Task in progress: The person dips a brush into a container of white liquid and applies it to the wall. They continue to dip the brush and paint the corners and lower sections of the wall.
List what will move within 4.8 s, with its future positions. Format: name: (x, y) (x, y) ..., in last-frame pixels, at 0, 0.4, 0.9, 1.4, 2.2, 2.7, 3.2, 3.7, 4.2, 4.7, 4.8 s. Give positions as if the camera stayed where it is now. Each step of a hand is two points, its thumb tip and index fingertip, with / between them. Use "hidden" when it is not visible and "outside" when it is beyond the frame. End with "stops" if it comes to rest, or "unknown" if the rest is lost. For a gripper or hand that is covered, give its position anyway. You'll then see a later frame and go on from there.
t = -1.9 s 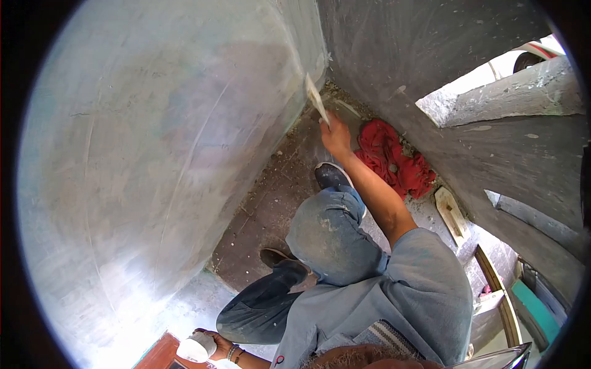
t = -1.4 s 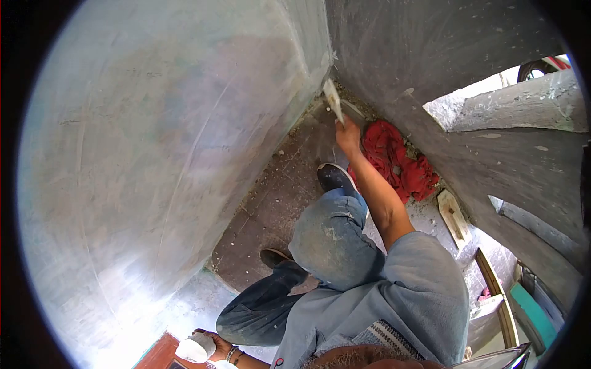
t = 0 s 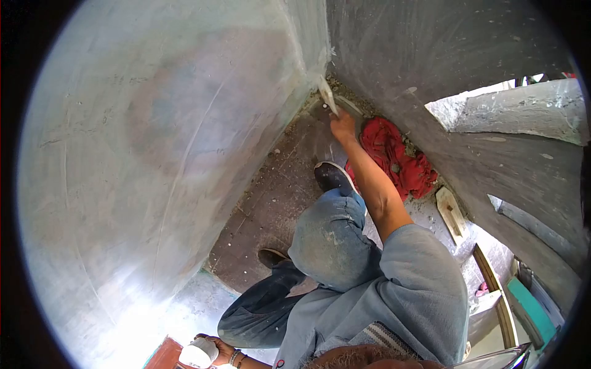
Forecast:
white paintbrush with red-tipped handle: (328, 97) (336, 93) (343, 50) (338, 78) (336, 82) (322, 91) (335, 77) (334, 62) (331, 48) outside (351, 48)
right hand: (333, 113)/(335, 105) (337, 108)/(341, 102) (350, 71)/(349, 63) (342, 99)/(344, 87) (338, 104)/(340, 91) (332, 117)/(333, 101) (339, 110)/(343, 91) (340, 89)/(344, 73) (346, 66)/(346, 73) (403, 45)/(385, 42) (367, 75)/(361, 76)

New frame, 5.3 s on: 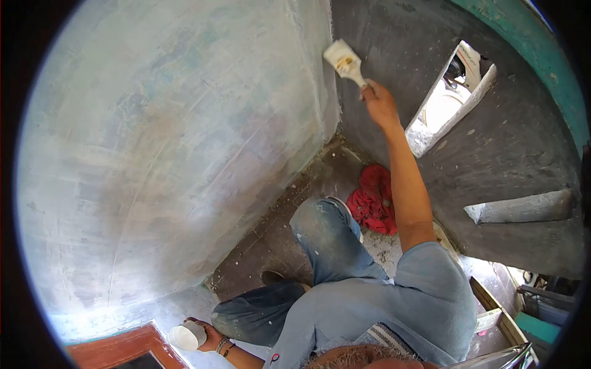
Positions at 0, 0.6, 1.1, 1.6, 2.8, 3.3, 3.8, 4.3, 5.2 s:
white paintbrush with red-tipped handle: (348, 66) (345, 149) (334, 141) (334, 144) (336, 142) (341, 130) (337, 134) (343, 119) (330, 84)
right hand: (363, 87)/(361, 87) (346, 158)/(346, 159) (338, 151)/(336, 153) (336, 154)/(335, 156) (338, 158)/(338, 157) (347, 146)/(350, 140) (337, 151)/(340, 145) (345, 139)/(347, 132) (336, 109)/(338, 97)

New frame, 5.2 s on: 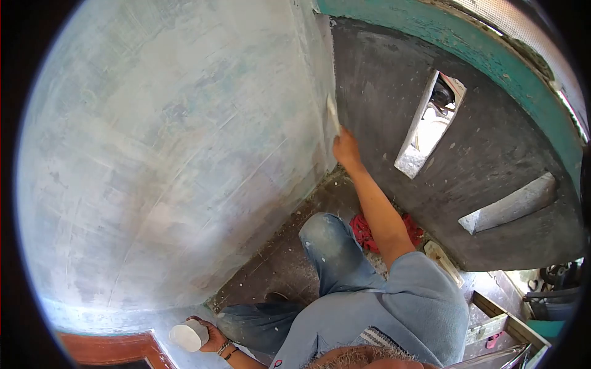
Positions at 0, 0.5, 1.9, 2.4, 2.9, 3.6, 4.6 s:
white paintbrush with red-tipped handle: (333, 115) (328, 115) (332, 44) (328, 41) (325, 29) (316, 17) (333, 113)
right hand: (338, 136)/(340, 126) (338, 139)/(339, 127) (338, 73)/(341, 62) (338, 71)/(340, 59) (335, 63)/(339, 48) (331, 47)/(333, 31) (347, 138)/(347, 121)

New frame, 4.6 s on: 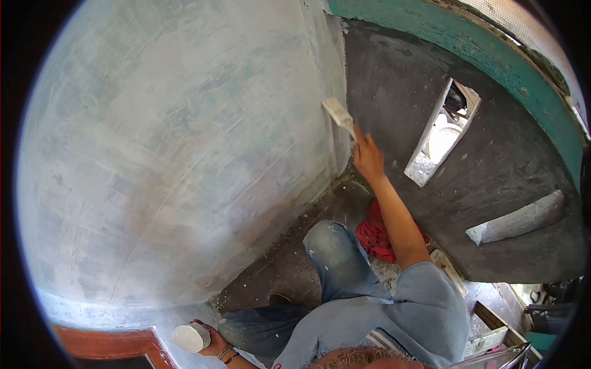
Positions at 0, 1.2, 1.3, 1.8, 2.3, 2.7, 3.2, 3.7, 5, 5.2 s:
white paintbrush with red-tipped handle: (343, 118) (361, 100) (358, 92) (344, 138) (335, 72) (355, 145) (351, 46) (345, 43) (356, 118) (364, 62)
right hand: (357, 145)/(357, 127) (372, 127)/(372, 112) (368, 120)/(370, 104) (355, 162)/(355, 146) (350, 113)/(348, 90) (362, 171)/(363, 161) (355, 73)/(358, 64) (348, 68)/(344, 63) (362, 131)/(365, 127) (366, 96)/(370, 91)

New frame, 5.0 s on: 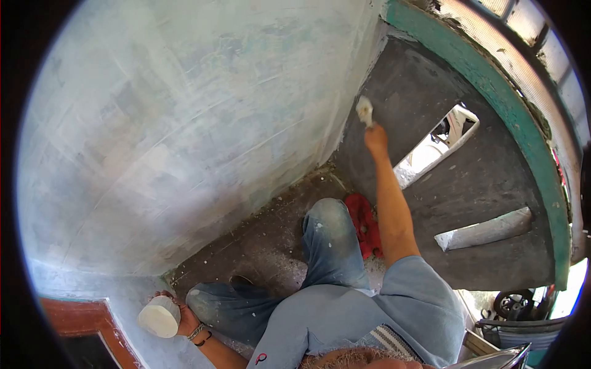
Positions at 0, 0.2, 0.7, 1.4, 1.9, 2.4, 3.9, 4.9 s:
white paintbrush with red-tipped handle: (366, 113) (401, 69) (390, 97) (357, 123) (373, 139) (393, 72) (342, 152) (354, 132)
white plastic paint cup: (160, 316) (160, 315) (160, 318) (159, 313) (159, 315) (159, 317) (160, 329) (170, 363)
left hand: (156, 323)/(150, 296) (155, 320)/(149, 294) (156, 324)/(149, 298) (156, 319)/(150, 293) (155, 319)/(150, 294) (156, 323)/(150, 296) (158, 328)/(150, 307) (170, 366)/(158, 345)
right hand: (369, 126)/(371, 124) (394, 96)/(396, 93) (380, 117)/(377, 116) (349, 130)/(347, 131) (364, 151)/(362, 153) (379, 85)/(378, 86) (341, 164)/(345, 162) (352, 138)/(348, 139)

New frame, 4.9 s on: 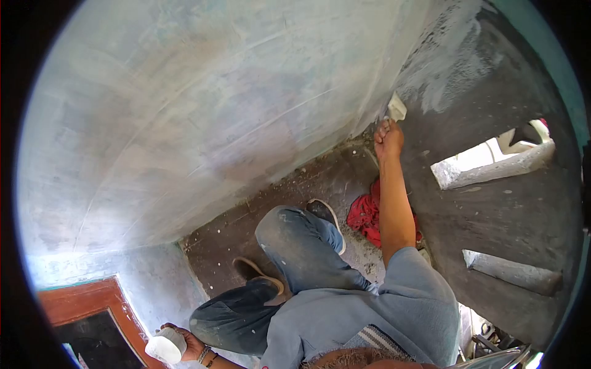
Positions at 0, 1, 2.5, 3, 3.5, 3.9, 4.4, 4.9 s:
white paintbrush with red-tipped handle: (396, 111) (229, 233) (158, 255) (165, 248) (160, 313) (166, 290) (194, 278) (233, 271)
white plastic paint cup: (165, 346) (166, 353) (164, 305) (167, 287) (172, 283) (178, 272) (201, 231) (225, 231)
left hand: (165, 350)/(156, 329) (169, 364)/(157, 348) (159, 315)/(156, 296) (159, 303)/(155, 283) (155, 292)/(154, 273) (158, 280)/(159, 262) (175, 236)/(183, 220) (195, 228)/(208, 215)
right hand: (393, 118)/(388, 119) (258, 276)/(262, 232) (169, 261)/(164, 254) (177, 248)/(167, 231) (157, 315)/(155, 303) (163, 291)/(165, 284) (212, 284)/(194, 276) (257, 280)/(240, 269)

